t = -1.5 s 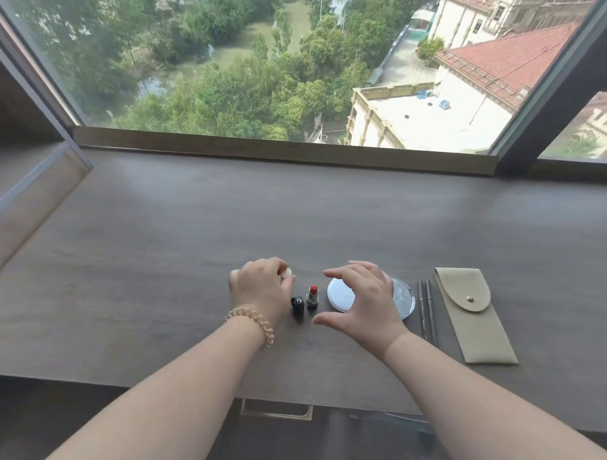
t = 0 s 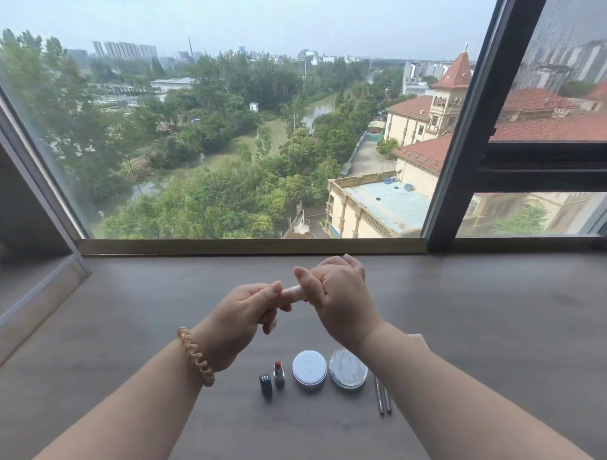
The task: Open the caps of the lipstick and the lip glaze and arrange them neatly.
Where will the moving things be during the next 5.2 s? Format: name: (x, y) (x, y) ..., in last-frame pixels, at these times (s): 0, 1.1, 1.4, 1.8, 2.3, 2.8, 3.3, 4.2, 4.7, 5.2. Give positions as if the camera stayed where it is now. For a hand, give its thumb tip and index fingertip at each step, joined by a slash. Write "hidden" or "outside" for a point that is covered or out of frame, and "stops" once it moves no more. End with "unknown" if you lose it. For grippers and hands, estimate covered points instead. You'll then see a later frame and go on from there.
pink lip glaze tube: (285, 297) (298, 301) (295, 298) (292, 296) (278, 306) (269, 312) (232, 314) (238, 383) stops
lip glaze cap with applicator: (301, 293) (312, 298) (311, 295) (307, 294) (295, 304) (297, 309) (300, 310) (260, 396) stops
left hand: (289, 279)/(294, 308) (294, 277)/(293, 316) (291, 276)/(290, 308) (290, 273)/(292, 304) (281, 280)/(281, 314) (265, 286)/(283, 308) (232, 304)/(242, 320) (244, 388)/(242, 386) (243, 389)/(245, 388) (245, 383)/(246, 384)
right hand: (299, 266)/(304, 299) (311, 272)/(292, 303) (305, 274)/(304, 300) (304, 274)/(292, 300) (284, 298)/(294, 303) (285, 314)/(286, 302) (296, 315)/(302, 309) (251, 395)/(259, 394) (247, 397)/(260, 399) (248, 392)/(260, 401)

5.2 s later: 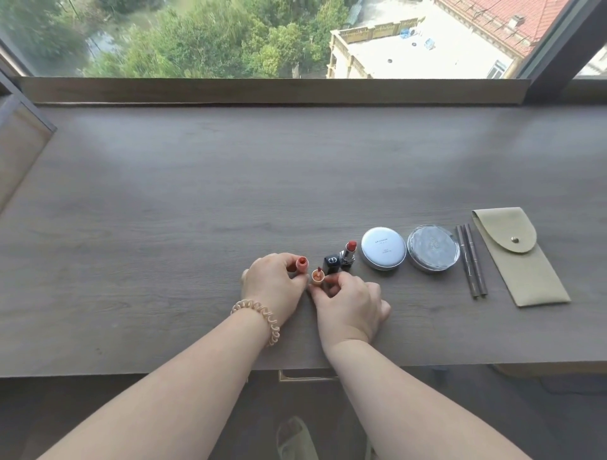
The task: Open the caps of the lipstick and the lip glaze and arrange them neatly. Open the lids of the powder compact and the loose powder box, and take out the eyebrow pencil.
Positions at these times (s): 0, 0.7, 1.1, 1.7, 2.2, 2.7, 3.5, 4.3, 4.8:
matte silver powder compact: (383, 248) (382, 248) (434, 192) (554, 150) (557, 161) outside (509, 223) (396, 271) (386, 269)
left hand: (306, 266)/(306, 267) (341, 241)/(331, 206) (444, 208)/(405, 191) outside/(543, 139) outside/(603, 160) outside (502, 244)/(508, 216) (384, 284)/(389, 274) (374, 282)/(366, 277)
right hand: (311, 276)/(326, 284) (382, 265)/(379, 224) (438, 215)/(421, 181) (586, 166)/(526, 129) (578, 184)/(527, 155) outside/(577, 120) (531, 133)/(516, 164) (415, 251)/(408, 215) (426, 257)/(427, 211)

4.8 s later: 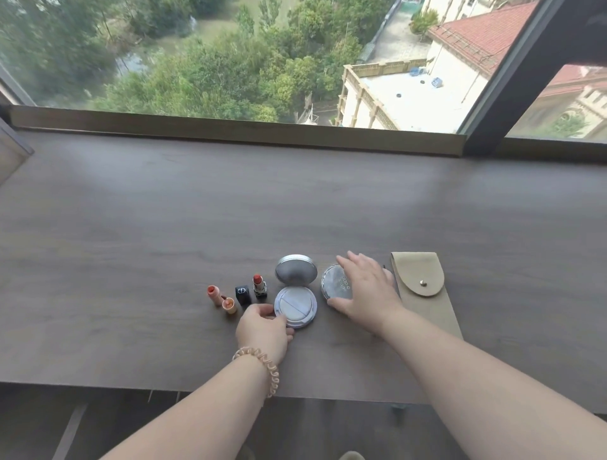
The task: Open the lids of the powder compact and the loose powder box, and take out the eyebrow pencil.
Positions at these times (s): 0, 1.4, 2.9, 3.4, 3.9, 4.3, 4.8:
matte silver powder compact: (296, 303) (313, 305) stops
shiny clear-lidded powder box: (340, 284) (423, 304) (390, 304) (405, 273) (414, 292) (391, 324) (348, 312)
left hand: (281, 314)/(277, 308) (431, 316)/(421, 275) (386, 329)/(392, 238) (426, 278)/(414, 262) (430, 309)/(422, 271) (389, 361)/(388, 320) (347, 335)/(342, 327)
right hand: (329, 294)/(338, 251) (427, 304)/(396, 269) (380, 300)/(367, 286) (415, 275)/(391, 244) (437, 233)/(405, 261) (413, 235)/(427, 271) (357, 260)/(352, 259)

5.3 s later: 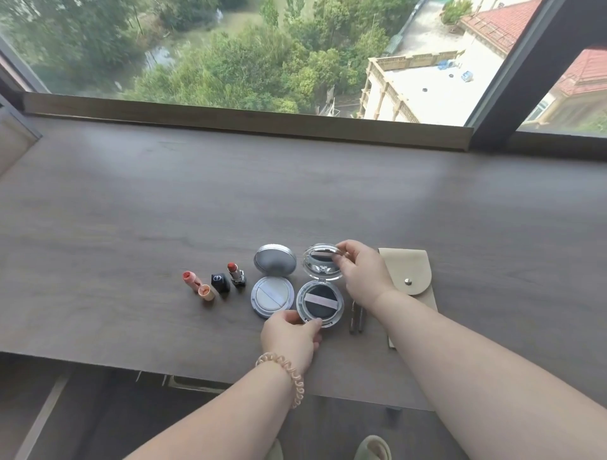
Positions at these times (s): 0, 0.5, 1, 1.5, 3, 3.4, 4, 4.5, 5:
pair of dark eyebrow pencils: (357, 311) (357, 311) (360, 294) (388, 297) (532, 228) (546, 216) (561, 234) outside (562, 233)
dark eyebrow pencil cap: hidden hidden hidden hidden hidden hidden hidden (408, 305) (447, 232)
left hand: (319, 319)/(306, 314) (314, 316)/(300, 324) (325, 319)/(324, 325) (357, 292)/(359, 272) (449, 266)/(457, 291) (460, 261)/(470, 285) (459, 269)/(468, 304) (419, 280)/(423, 320) (460, 235)/(455, 250)
right hand: (333, 253)/(330, 258) (353, 251)/(356, 248) (353, 303)/(367, 308) (394, 319)/(394, 329) (491, 191)/(451, 215) (491, 199)/(456, 212) (476, 193)/(467, 237) (598, 171)/(606, 193) (483, 184)/(486, 227)

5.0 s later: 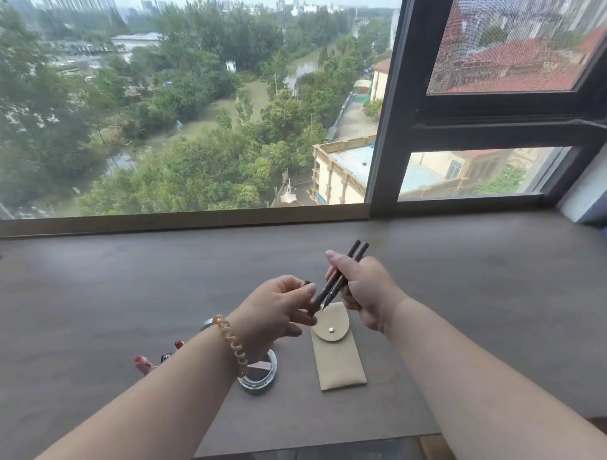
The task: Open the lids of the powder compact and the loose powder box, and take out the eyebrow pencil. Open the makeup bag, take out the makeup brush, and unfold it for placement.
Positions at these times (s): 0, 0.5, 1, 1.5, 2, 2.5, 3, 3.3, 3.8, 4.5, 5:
pair of dark eyebrow pencils: (340, 277) (334, 285) (320, 292) (387, 281) (315, 354) (302, 357) (303, 361) (307, 359) stops
dark eyebrow pencil cap: (306, 285) (306, 299) hidden hidden hidden hidden hidden hidden hidden hidden hidden
beige makeup pouch: (337, 347) (337, 347) (337, 347) (337, 347) (337, 347) (337, 347) (337, 347) (336, 344) (339, 344) (367, 324) (347, 353)
left hand: (315, 286)/(312, 296) (312, 301)/(313, 316) (301, 301)/(303, 319) (268, 347)/(270, 355) (293, 359)/(290, 369) (289, 353)/(284, 359) (294, 352)/(283, 352) (290, 352)/(289, 355) (307, 346)/(300, 344) (359, 307)/(369, 308) (344, 347)/(352, 330)
right hand: (327, 253)/(331, 278) (321, 259)/(323, 282) (310, 274)/(311, 287) (379, 265)/(374, 283) (315, 358)/(304, 343) (310, 375)/(310, 368) (320, 366)/(307, 353) (337, 349)/(338, 330) (337, 329)/(341, 334) (371, 303)/(373, 308) (349, 329)/(340, 326)

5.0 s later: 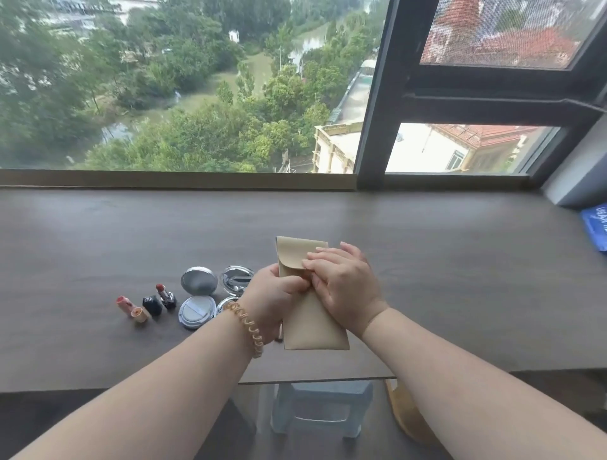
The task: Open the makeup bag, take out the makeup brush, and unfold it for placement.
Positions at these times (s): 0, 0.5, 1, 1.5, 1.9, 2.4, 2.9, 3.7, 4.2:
beige makeup pouch: (311, 296) (270, 329) (285, 357) (288, 349) (280, 351) (287, 360) (305, 347) (316, 324) (313, 322)
bunch of makeup brushes: hidden (285, 288) (318, 315) (324, 316) (317, 316) (316, 301) (311, 292) (311, 291) (306, 293)
left hand: (307, 288)/(316, 273) (269, 328)/(277, 311) (285, 361)/(302, 336) (292, 349)/(306, 327) (283, 352)/(301, 331) (301, 364)/(305, 339) (314, 345)/(315, 331) (308, 341)/(295, 327) (310, 337)/(298, 319)
right hand: (312, 271)/(307, 270) (308, 239)/(306, 260) (340, 253)/(333, 235) (324, 332)/(314, 319) (317, 318)/(311, 312) (323, 286)/(316, 278) (323, 304)/(323, 298) (314, 317)/(329, 284) (311, 328)/(317, 300)

